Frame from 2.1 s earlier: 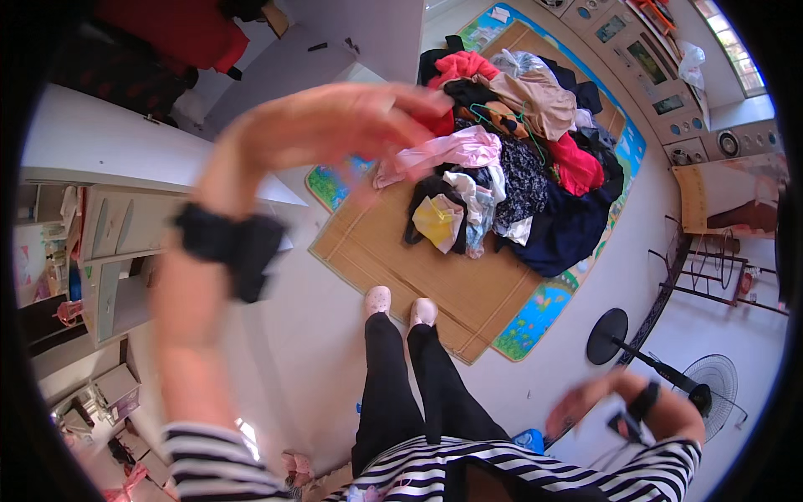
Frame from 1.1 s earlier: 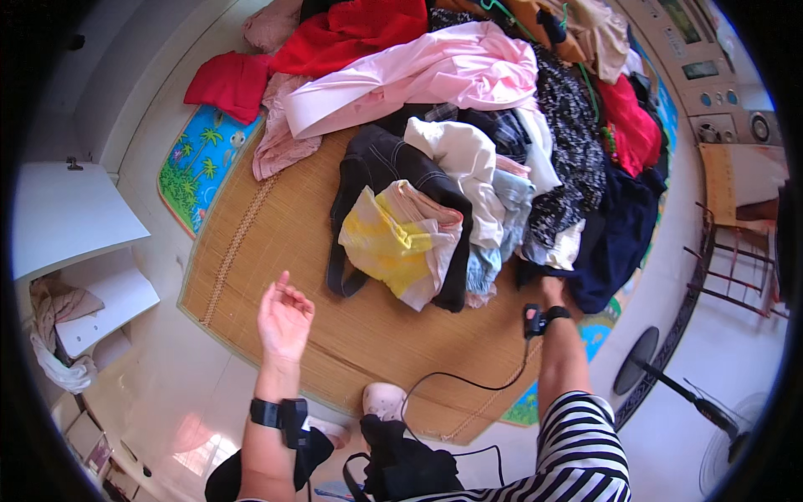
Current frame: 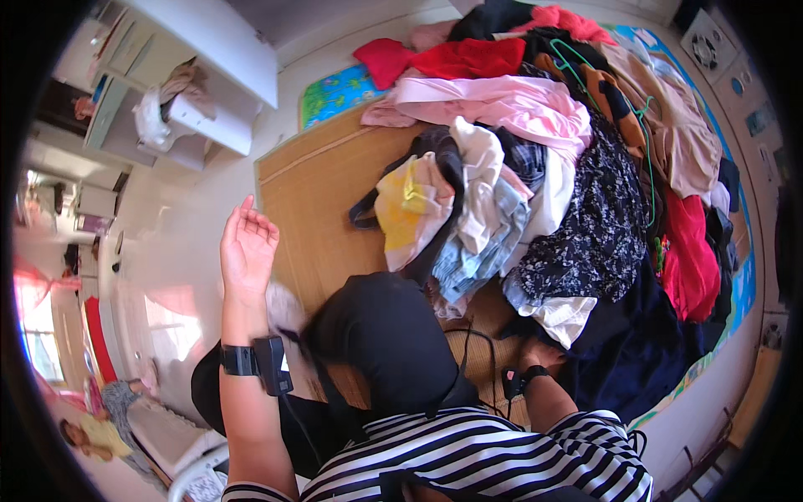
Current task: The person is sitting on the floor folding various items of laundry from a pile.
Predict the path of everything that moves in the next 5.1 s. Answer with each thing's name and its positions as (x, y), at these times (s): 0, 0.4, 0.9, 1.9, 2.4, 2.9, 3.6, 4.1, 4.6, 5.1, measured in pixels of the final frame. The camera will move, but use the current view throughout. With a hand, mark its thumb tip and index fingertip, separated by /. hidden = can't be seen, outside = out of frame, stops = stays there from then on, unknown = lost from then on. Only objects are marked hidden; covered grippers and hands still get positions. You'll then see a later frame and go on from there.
yellow and white towel: (413, 207) (413, 207) (413, 207) (413, 207) (413, 207) (479, 145) (441, 175) (432, 164) (382, 196) (383, 207)
bundle of clothes with dark denim overalls: (467, 207) (467, 207) (467, 207) (467, 207) (463, 188) (466, 190) (290, 187) (290, 187) (290, 187) (491, 188)
left hand: (239, 209)/(250, 197) (201, 295)/(208, 282) (210, 292)/(217, 286) (169, 262)/(174, 248) (256, 258)/(261, 260) (291, 220)/(297, 217) (266, 226)/(270, 220) (301, 190)/(308, 184) (308, 221)/(325, 213) (289, 233)/(298, 227)
right hand: (535, 337)/(556, 338) (533, 339)/(536, 336) (481, 453)/(483, 435) (227, 283)/(234, 244) (474, 238)/(501, 234) (546, 131)/(550, 125) (473, 173)/(488, 125) (456, 160)/(470, 144) (390, 219)/(389, 188) (602, 220)/(607, 207)

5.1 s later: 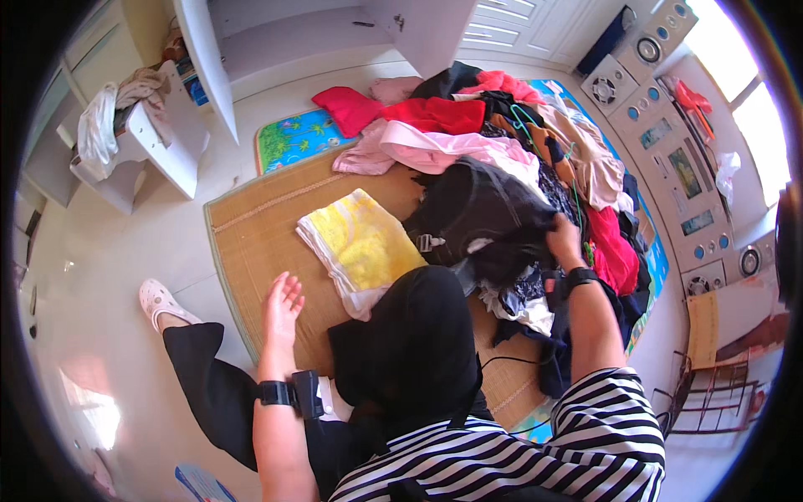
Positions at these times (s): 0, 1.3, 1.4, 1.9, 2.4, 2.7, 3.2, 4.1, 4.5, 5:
yellow and white towel: (360, 248) (360, 248) (360, 248) (369, 244) (319, 279) (304, 243) (313, 276) (285, 277) (293, 216) (278, 212)
bundle of clothes with dark denim overalls: (483, 220) (579, 293) stops
light pink shirt: (458, 148) (487, 212) (487, 209) (455, 229) stops
left hand: (281, 279)/(287, 273) (283, 288)/(289, 282) (282, 290)/(287, 283) (285, 295)/(289, 287) (270, 283)/(277, 281) (317, 265)/(301, 241) (300, 286)/(303, 289) (260, 236)/(265, 201) (232, 249)/(214, 185) (156, 257)/(154, 233)
right hand: (555, 234)/(557, 224) (499, 263)/(502, 256) (482, 243)/(486, 240) (392, 274)/(393, 267) (322, 266)/(326, 257) (336, 287)/(331, 267) (332, 251)/(329, 261) (295, 247)/(288, 252) (360, 148)/(353, 145) (458, 125)/(447, 111)

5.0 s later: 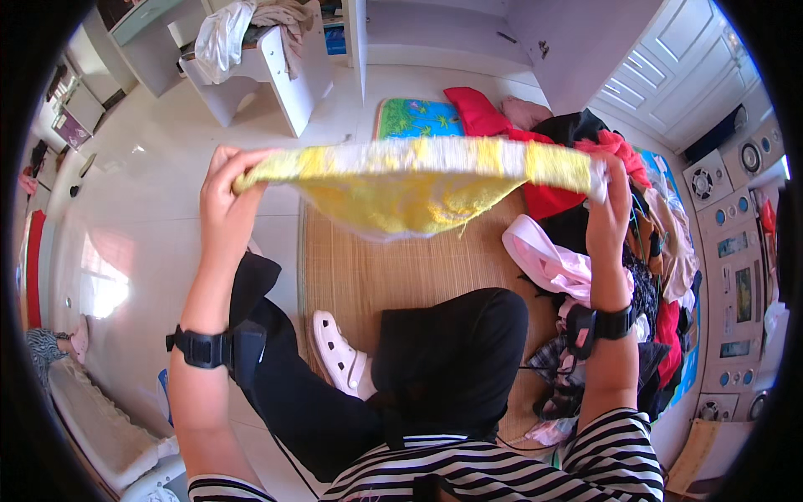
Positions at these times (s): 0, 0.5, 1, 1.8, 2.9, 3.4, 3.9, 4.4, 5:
yellow and white towel: (412, 186) (404, 227) (395, 229) (442, 230) (506, 184) (406, 146) (421, 245) (406, 241) (394, 211)
left hand: (263, 176)/(273, 152) (362, 246)/(352, 233) (355, 236)/(347, 222) (355, 215)/(376, 195) (204, 98)/(210, 76) (236, 9)/outside (326, 343)/(331, 335) (345, 332)/(346, 329) (353, 237)/(328, 216)
right hand: (596, 177)/(592, 160) (473, 234)/(474, 229) (453, 196)/(457, 198) (541, 226)/(538, 225) (729, 193)/(719, 169) (574, 48)/(574, 35) (552, 324)/(555, 310) (528, 295)/(525, 285) (451, 193)/(466, 163)

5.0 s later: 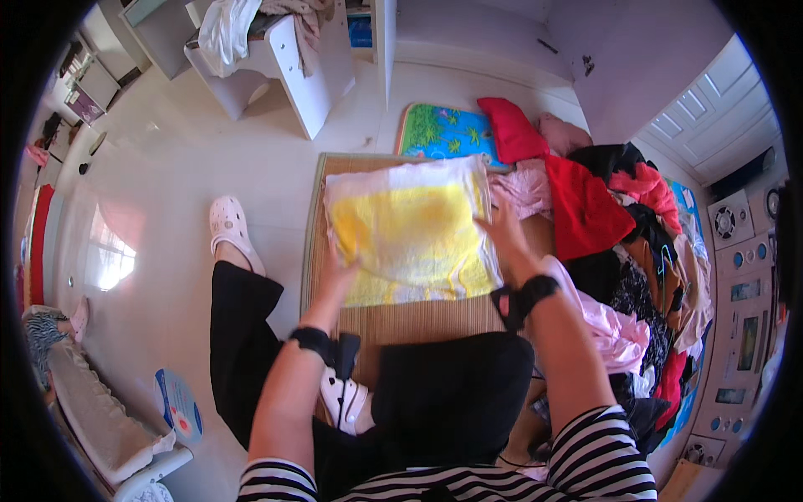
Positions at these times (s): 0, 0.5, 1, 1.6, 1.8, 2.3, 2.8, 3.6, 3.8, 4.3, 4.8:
yellow and white towel: (409, 232) (400, 229) (448, 246) (434, 258) (463, 237) (426, 264) (447, 260) (456, 272) stops
beige garment: (299, 18) (299, 18) (299, 18) (299, 18) (299, 18) (299, 18) (299, 18) outside (369, 217) (53, 298) (91, 332)
left hand: (361, 260)/(336, 234) (334, 287)/(329, 288) (201, 165)/(209, 158) (210, 150)/(230, 126) (172, 206)/(183, 168) (350, 305)/(344, 308) (429, 262)/(425, 232) (253, 212)/(266, 199) (306, 221)/(343, 183) (63, 338)/(59, 315) (354, 291)/(360, 272)
right hand: (475, 221)/(495, 188) (481, 272)/(483, 269) (621, 193)/(607, 189) (624, 166)/(612, 148) (681, 197)/(672, 178) (513, 304)/(512, 303) (462, 275)/(459, 265) outside (407, 244)/(417, 197) (668, 307)/(666, 282) unknown

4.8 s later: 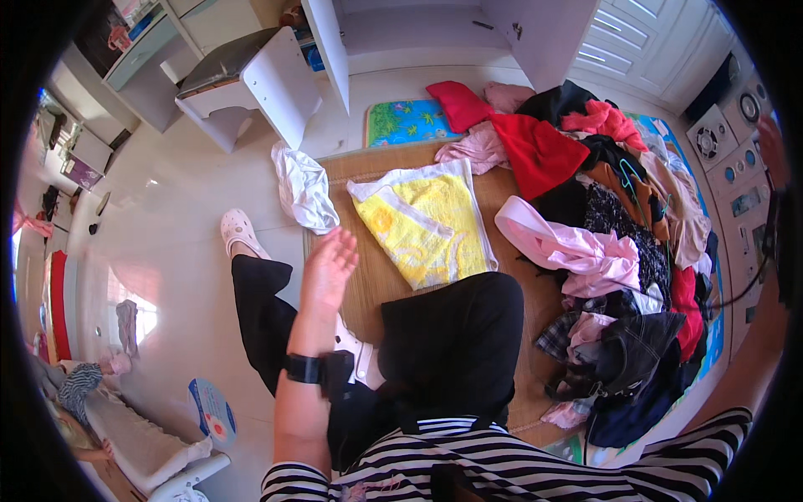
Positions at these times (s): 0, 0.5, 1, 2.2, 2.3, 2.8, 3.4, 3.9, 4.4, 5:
yellow and white towel: (425, 223) (425, 223) (415, 228) (389, 220) (384, 217) (390, 164) (393, 214) stops
white garment: (305, 188) (305, 188) (305, 188) (305, 188) (305, 188) (305, 188) (305, 188) (290, 172) (321, 196) (221, 80)
left hand: (332, 240)/(337, 230) (456, 420)/(505, 392) (334, 373)/(352, 333) (321, 249)/(326, 246) (285, 225)/(294, 221) (256, 148)/(268, 144) (332, 244)/(326, 242) (314, 216)/(313, 220) (306, 221)/(304, 201) (272, 240)/(263, 226)

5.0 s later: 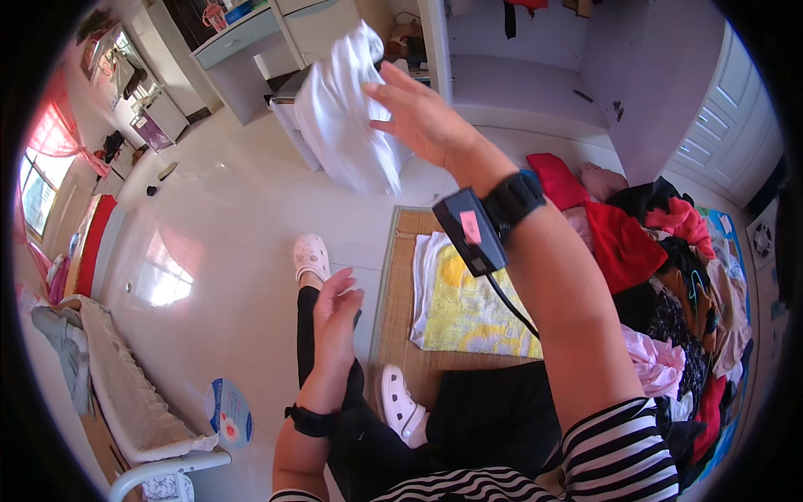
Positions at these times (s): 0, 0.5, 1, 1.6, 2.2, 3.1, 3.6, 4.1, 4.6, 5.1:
yellow and white towel: (474, 301) (474, 301) (474, 301) (490, 289) (495, 298) (466, 280) (494, 276) (506, 281) (504, 288) (508, 311)
left hand: (364, 295)/(356, 275) (407, 324)/(411, 308) (416, 326)/(413, 319) (415, 315)/(410, 318) (349, 234)/(353, 237) (376, 312)/(377, 318) (479, 283)/(480, 282) (487, 335)/(478, 318) (463, 329)/(457, 331) (454, 303)/(468, 310)
right hand: (378, 95)/(373, 74) outside/(573, 489) (551, 343)/(561, 321) (547, 345)/(570, 334) (645, 261)/(636, 252) (539, 337)/(542, 335) (491, 324)/(485, 326) (525, 326)/(534, 326) (520, 335)/(532, 336) (549, 321)/(539, 308)

